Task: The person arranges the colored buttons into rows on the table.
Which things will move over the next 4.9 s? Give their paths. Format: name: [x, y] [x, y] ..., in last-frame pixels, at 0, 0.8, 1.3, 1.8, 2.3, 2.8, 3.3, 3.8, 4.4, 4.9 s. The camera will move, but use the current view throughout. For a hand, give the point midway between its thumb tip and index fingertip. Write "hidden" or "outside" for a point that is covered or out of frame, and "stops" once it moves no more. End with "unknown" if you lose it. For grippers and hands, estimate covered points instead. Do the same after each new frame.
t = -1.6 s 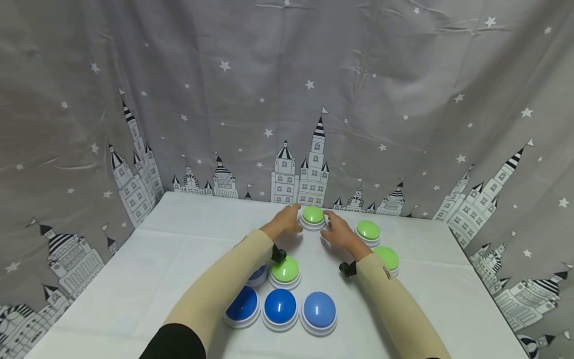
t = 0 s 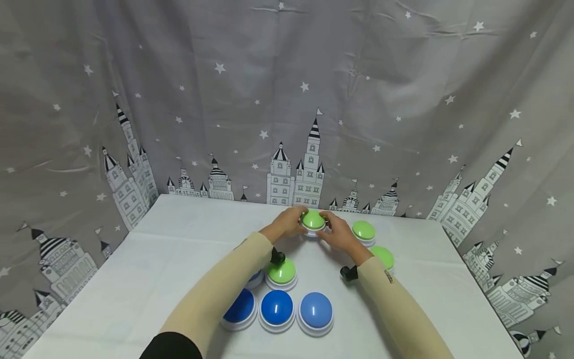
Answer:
green button with white base: [313, 221] [314, 238] [316, 250] [317, 258] [317, 267] [317, 272] stops
left hand: [297, 221] [299, 237] [300, 249] [302, 258] [301, 265] [301, 269] stops
right hand: [307, 223] [308, 239] [310, 250] [312, 260] [313, 268] [313, 274] stops

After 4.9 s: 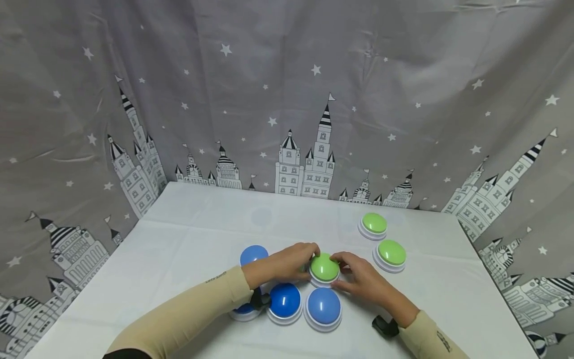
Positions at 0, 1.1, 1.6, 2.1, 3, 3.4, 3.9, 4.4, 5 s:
green button with white base: [391, 254] [391, 254] [392, 255] [392, 254] [379, 279] [371, 293] [366, 306] stops
left hand: [306, 266] [350, 247] [367, 249] [373, 252] [360, 276] [354, 291] [349, 305] [348, 309] [348, 310]
right hand: [320, 270] [382, 245] [391, 254] [387, 257] [372, 281] [366, 295] [360, 308] [360, 312] [360, 313]

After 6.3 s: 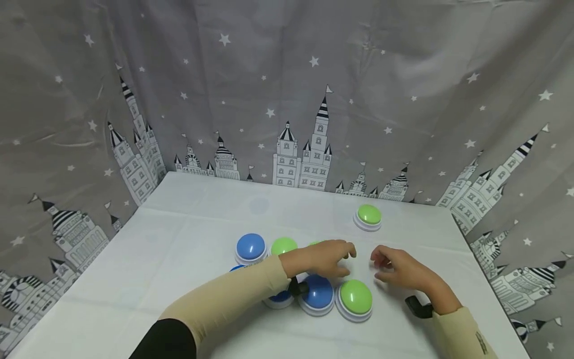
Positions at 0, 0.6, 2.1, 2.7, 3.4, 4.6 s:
green button with white base: [369, 216] [369, 216] [371, 223] [370, 235] [363, 254] [352, 264]
left hand: [340, 264] [349, 225] [353, 221] [353, 234] [347, 252] [335, 262]
right hand: [362, 268] [365, 231] [365, 225] [365, 239] [358, 257] [347, 267]

